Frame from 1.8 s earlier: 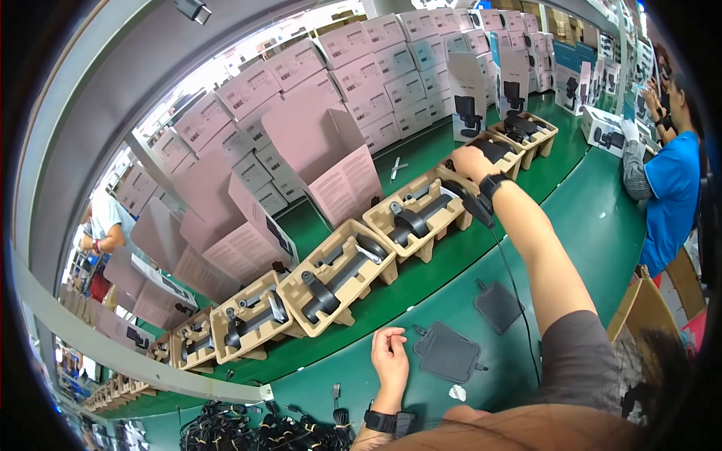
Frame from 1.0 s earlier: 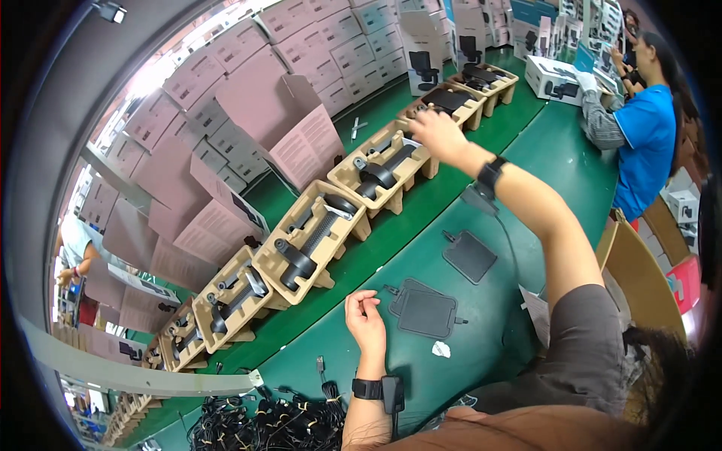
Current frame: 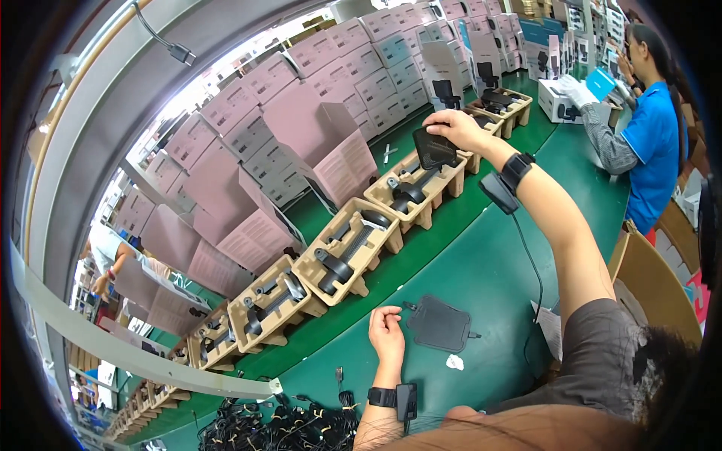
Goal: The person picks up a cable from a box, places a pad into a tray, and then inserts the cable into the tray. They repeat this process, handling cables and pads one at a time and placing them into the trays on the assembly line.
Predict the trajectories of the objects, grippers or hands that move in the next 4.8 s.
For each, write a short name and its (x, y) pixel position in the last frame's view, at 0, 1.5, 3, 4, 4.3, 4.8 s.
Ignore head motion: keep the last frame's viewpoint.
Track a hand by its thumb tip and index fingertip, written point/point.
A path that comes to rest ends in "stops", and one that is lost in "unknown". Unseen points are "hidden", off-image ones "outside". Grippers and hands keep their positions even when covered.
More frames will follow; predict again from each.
black square pad: (434, 148) (423, 165) stops
bundled black cable: hidden hidden (369, 337) (399, 180) (396, 180) (391, 180)
left hand: (390, 314)/(397, 311) (379, 320)/(384, 314) (366, 330)/(352, 310) (386, 340)/(382, 331) (384, 346)/(384, 337) (378, 351)/(379, 343)
right hand: (432, 129)/(429, 123) (333, 261)/(329, 257) (385, 333)/(374, 323) (407, 173)/(404, 167) (409, 179)/(412, 179) (396, 183)/(399, 176)

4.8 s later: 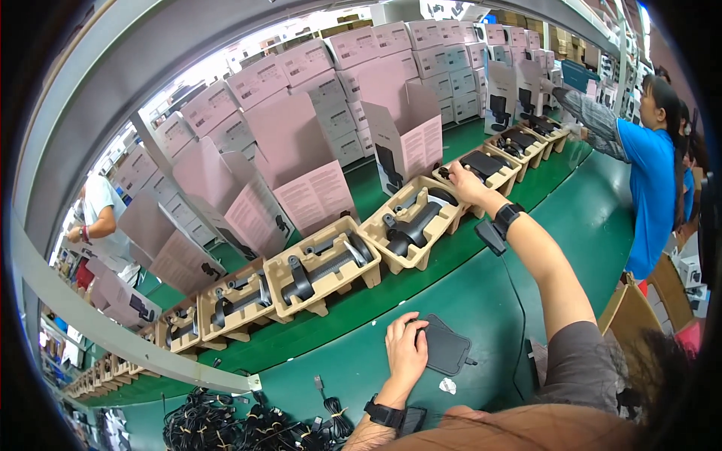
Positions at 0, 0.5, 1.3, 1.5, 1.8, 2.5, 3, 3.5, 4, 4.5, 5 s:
black square pad: (444, 346) (444, 346) (414, 369) (425, 362) (412, 211) (415, 204) (395, 225) stops
bundled black cable: (446, 173) (449, 174) (462, 179) stops
bundled black cable: (337, 416) (337, 416) (337, 416) (337, 416) (337, 416) (337, 416) (337, 416) (273, 396) (326, 378) (325, 411) (369, 262)
bundled black cable: hidden hidden hidden hidden hidden hidden (276, 445) (275, 394) (297, 376) (320, 378) (318, 373)
left hand: (425, 334)/(428, 325) (410, 338)/(415, 331) (384, 340)/(389, 327) (383, 341)/(386, 330) (380, 343)/(384, 334) (373, 347)/(379, 338) (379, 343)/(376, 334) (372, 358)/(377, 354) (352, 349)/(335, 333) (347, 352)/(364, 370) (360, 362)/(357, 360)
right hand: (452, 176)/(453, 170) (461, 185)/(452, 181) (430, 381)/(425, 338) (430, 351)/(435, 322) (429, 199)/(433, 189) (428, 194)/(429, 185) (309, 397)/(293, 399) (324, 359)/(305, 354) (362, 365)/(358, 353) (356, 394)/(317, 377) (399, 236)/(398, 220)

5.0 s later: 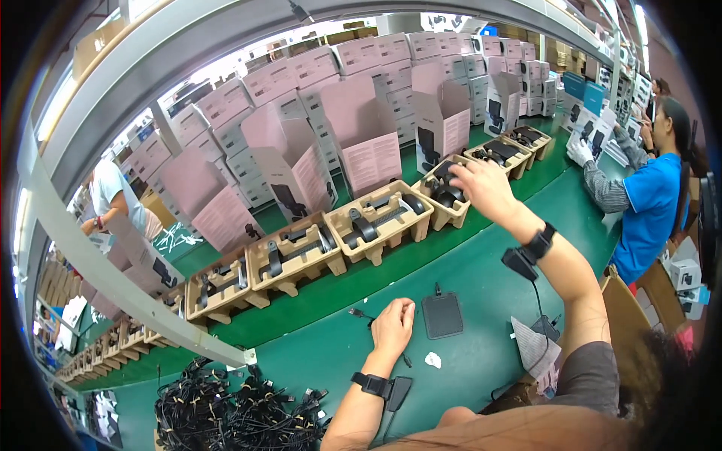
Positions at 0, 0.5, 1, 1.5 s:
bundled black cable: (447, 187) (437, 193) (432, 192) (444, 184)
bundled black cable: (371, 322) (364, 328) (359, 331) (356, 332)
left hand: (414, 306)/(411, 305) (404, 311)/(403, 311) (399, 315)/(398, 315) (395, 316)/(395, 317)
right hand: (456, 183)/(456, 170) (440, 188)/(445, 183) (431, 194)/(438, 189) (444, 198)/(442, 195)

